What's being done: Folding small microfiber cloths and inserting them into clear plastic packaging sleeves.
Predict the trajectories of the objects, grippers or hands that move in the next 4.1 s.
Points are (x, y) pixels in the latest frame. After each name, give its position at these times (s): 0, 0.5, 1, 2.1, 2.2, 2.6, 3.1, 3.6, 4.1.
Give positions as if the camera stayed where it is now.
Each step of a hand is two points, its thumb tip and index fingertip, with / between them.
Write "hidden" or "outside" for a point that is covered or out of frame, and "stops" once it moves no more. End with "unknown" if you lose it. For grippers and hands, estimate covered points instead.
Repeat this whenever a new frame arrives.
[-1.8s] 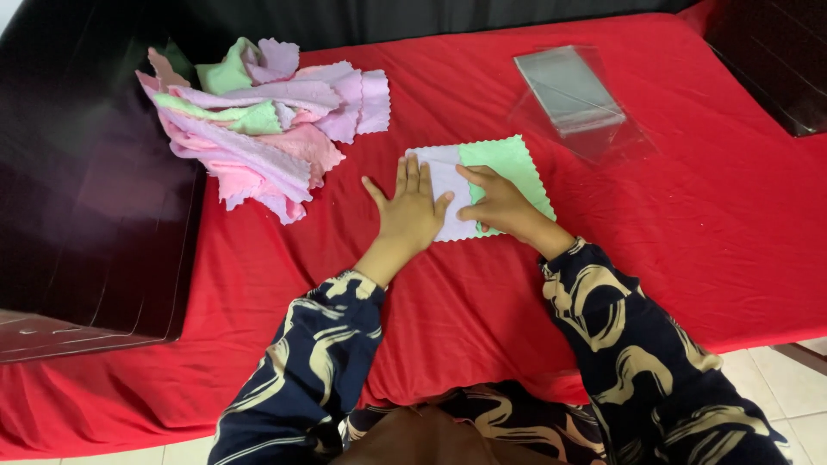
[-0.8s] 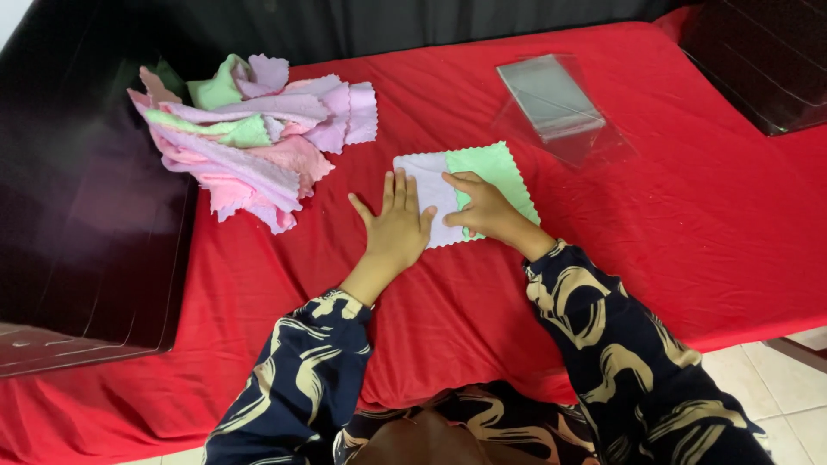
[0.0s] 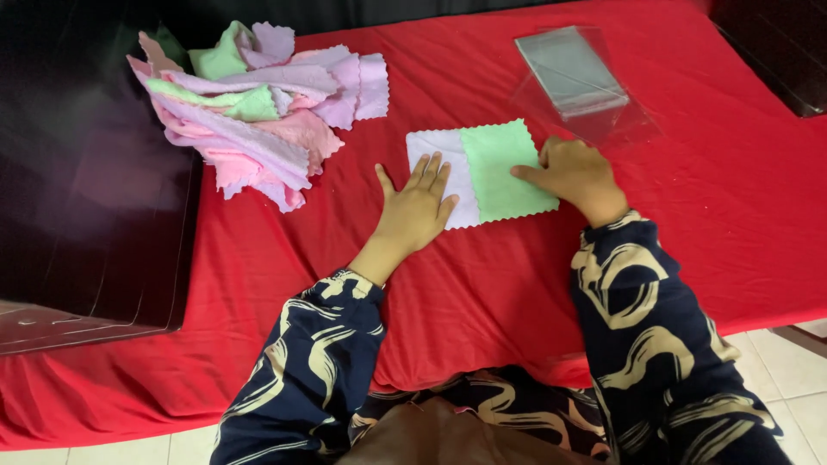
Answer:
lavender and green microfiber cloth: (481, 173) (480, 174) (471, 175) (448, 168) stops
left hand: (454, 197)/(447, 168) (474, 183)/(456, 151) (474, 162)/(464, 138) (420, 127)/(433, 134) (418, 132)/(428, 131) (417, 141)/(420, 130) (424, 138)/(426, 126) (471, 184)/(466, 152) (461, 165)/(467, 146)
right hand: (511, 172)/(544, 166) (524, 196)/(555, 196) (496, 189)/(511, 174) (443, 213)/(448, 213) (442, 216)/(445, 218) (439, 217)/(445, 221) (446, 201)/(444, 196) (483, 178)/(475, 180) (477, 203)/(474, 211)

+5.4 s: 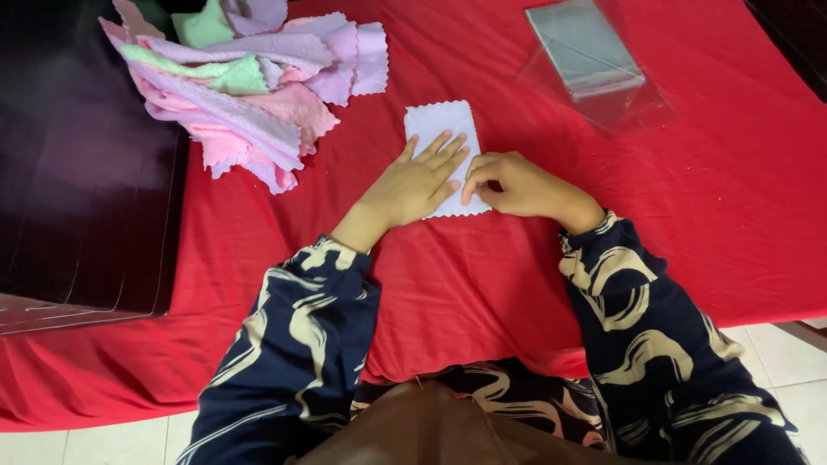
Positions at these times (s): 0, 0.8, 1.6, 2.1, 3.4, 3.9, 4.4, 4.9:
left hand: (458, 183)/(470, 152) (447, 217)/(446, 201) (442, 218)/(438, 169) (441, 205)/(420, 144) (437, 220)/(435, 196) (418, 213)/(431, 196) (429, 197)/(435, 176) (425, 177)/(419, 143)
right hand: (479, 195)/(470, 201) (482, 186)/(451, 169) (469, 176)/(458, 156) (441, 176)/(434, 144) (488, 181)/(456, 167) (495, 200)/(456, 184) (476, 183)/(453, 167) (474, 168)/(473, 172)

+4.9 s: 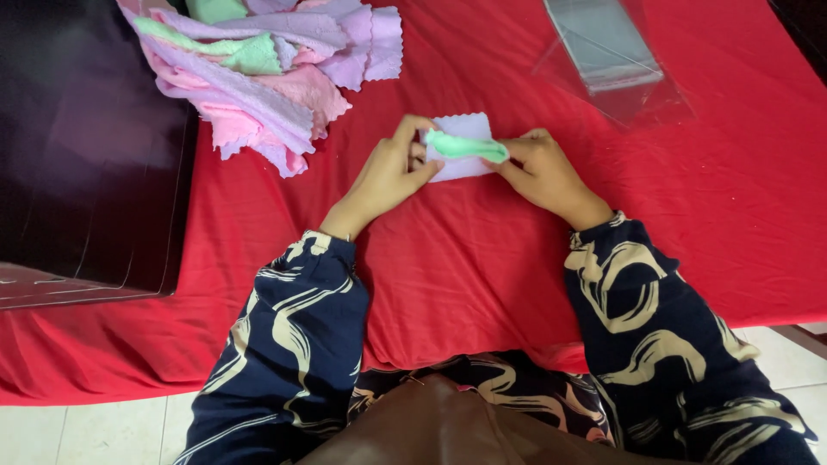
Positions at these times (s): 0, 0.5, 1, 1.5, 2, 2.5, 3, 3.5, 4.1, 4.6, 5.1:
clear plastic sleeve: (592, 80) (592, 80) (592, 80) (592, 80) (592, 80) (592, 80) (592, 80) (592, 80) (586, 89) (567, 85) (448, 137)
left hand: (438, 167)/(433, 132) (434, 156)/(448, 145) (439, 164)/(437, 131) (437, 163)/(421, 126) (444, 152)/(435, 104) (468, 161)/(475, 136) (466, 166)/(460, 142) (483, 196)/(477, 153) (482, 202)/(492, 167) (482, 198)/(491, 166) (456, 156)/(456, 149)
right hand: (487, 160)/(485, 163) (489, 137)/(479, 130) (478, 147)/(475, 125) (478, 148)/(490, 124) (489, 131)/(509, 113) (489, 154)/(488, 160) (487, 180)/(481, 176) (488, 170)/(488, 152) (547, 114)/(562, 96) (556, 116)/(558, 117) (493, 147)/(484, 139)

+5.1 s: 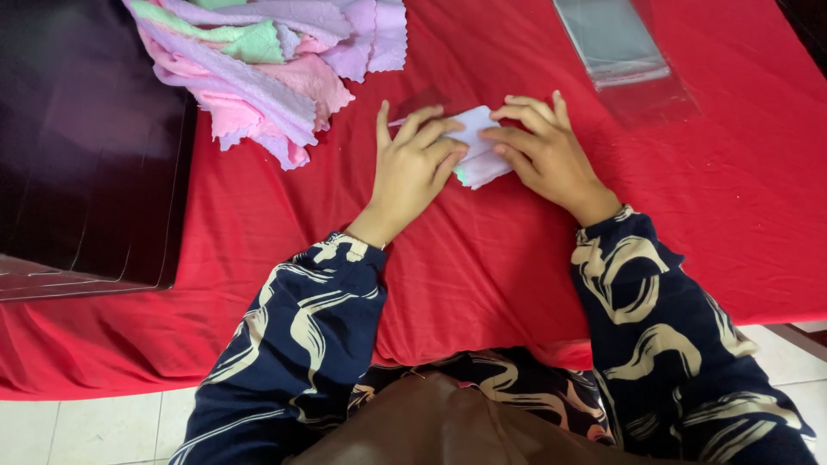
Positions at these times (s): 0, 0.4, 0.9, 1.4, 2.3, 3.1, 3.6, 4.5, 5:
lavender and green microfiber cloth: (477, 147) (478, 147) (480, 143) (553, 94) (477, 174) (476, 184) (475, 169) (476, 157) (467, 142)
clear plastic sleeve: (455, 132) (433, 131) (460, 116) (430, 141) (431, 129) (428, 127) (428, 119) (453, 108) (455, 111)
left hand: (461, 151)/(462, 143) (450, 151)/(447, 147) (448, 133)/(426, 119) (474, 188)/(464, 170) (437, 165)/(447, 153) (436, 148)/(440, 145) (440, 146)/(443, 145) (438, 164)/(445, 126) (462, 171)/(450, 159)
right hand: (499, 142)/(490, 134) (503, 138)/(517, 142) (496, 142)/(510, 138) (572, 88)/(563, 78) (486, 184)/(465, 158) (483, 189)/(465, 179) (490, 169)/(471, 158) (476, 192)/(485, 150) (472, 173)/(482, 148)

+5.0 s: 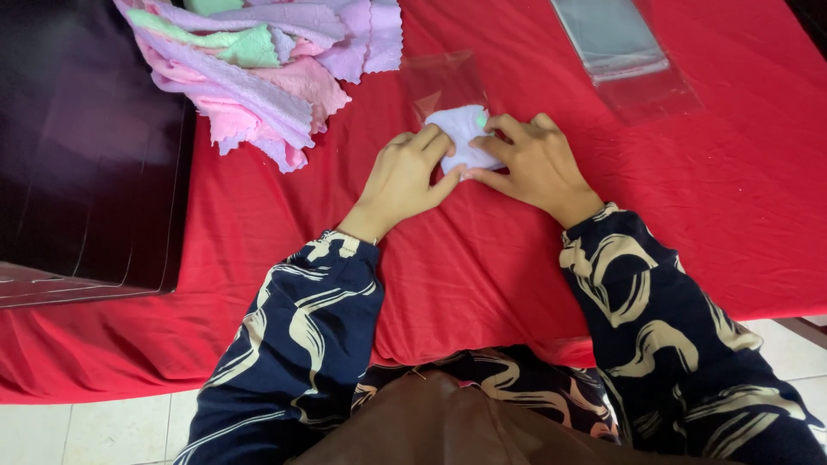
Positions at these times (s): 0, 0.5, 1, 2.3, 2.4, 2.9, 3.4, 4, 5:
lavender and green microfiber cloth: (463, 139) (459, 129) (455, 127) (446, 126) (447, 129) (444, 126) (447, 132) (452, 124) (457, 133)
clear plastic sleeve: (448, 108) (447, 111) (446, 113) (439, 114) (438, 114) (442, 123) (445, 134) (452, 134) (457, 129)
left hand: (459, 169)/(446, 158) (449, 163)/(440, 157) (455, 165)/(452, 157) (452, 161)/(451, 134) (450, 161)/(448, 134) (439, 156)/(441, 131) (440, 169)/(454, 144) (428, 152)/(433, 149) (417, 130)/(418, 136)
right hand: (468, 170)/(478, 146) (481, 158)/(488, 145) (469, 162)/(471, 137) (472, 160)/(477, 129) (470, 166)/(477, 138) (465, 179)/(462, 167) (468, 169)/(466, 131) (470, 161)/(466, 149) (497, 142)/(506, 135)

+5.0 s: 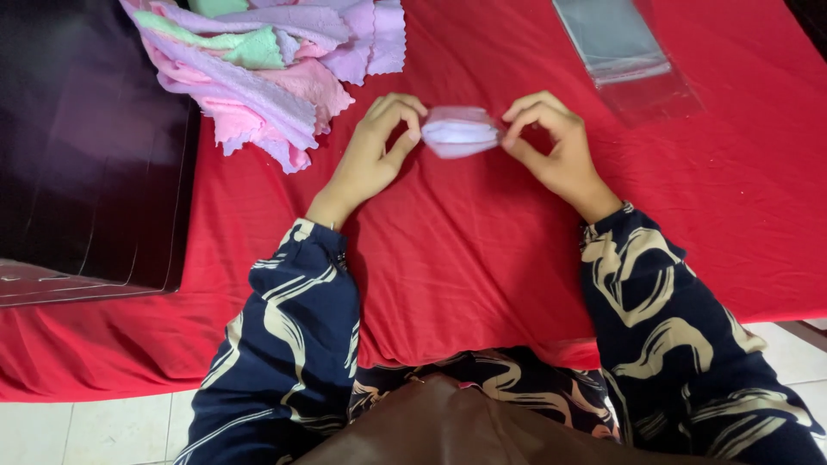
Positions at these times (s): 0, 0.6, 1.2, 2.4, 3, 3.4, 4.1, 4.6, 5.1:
lavender and green microfiber cloth: (460, 134) (465, 155) (485, 160) hidden hidden hidden hidden hidden hidden
clear plastic sleeve: (460, 130) (472, 140) (491, 135) hidden hidden hidden hidden hidden hidden
lavender and pink microfiber cloth: (275, 21) (275, 21) (275, 21) (275, 21) (275, 21) (275, 21) (363, 38) (486, 101) (542, 130)
left hand: (420, 131)/(421, 137) (427, 114)/(426, 112) (458, 136)/(442, 116) unknown
right hand: (500, 144)/(508, 137) (509, 131)/(496, 116) (539, 106)/(498, 104) (577, 80)/(584, 68) (561, 94)/(576, 77) (559, 93)/(573, 78) (506, 110)/(539, 56) (551, 100)/(547, 92) (641, 59)/(626, 66)

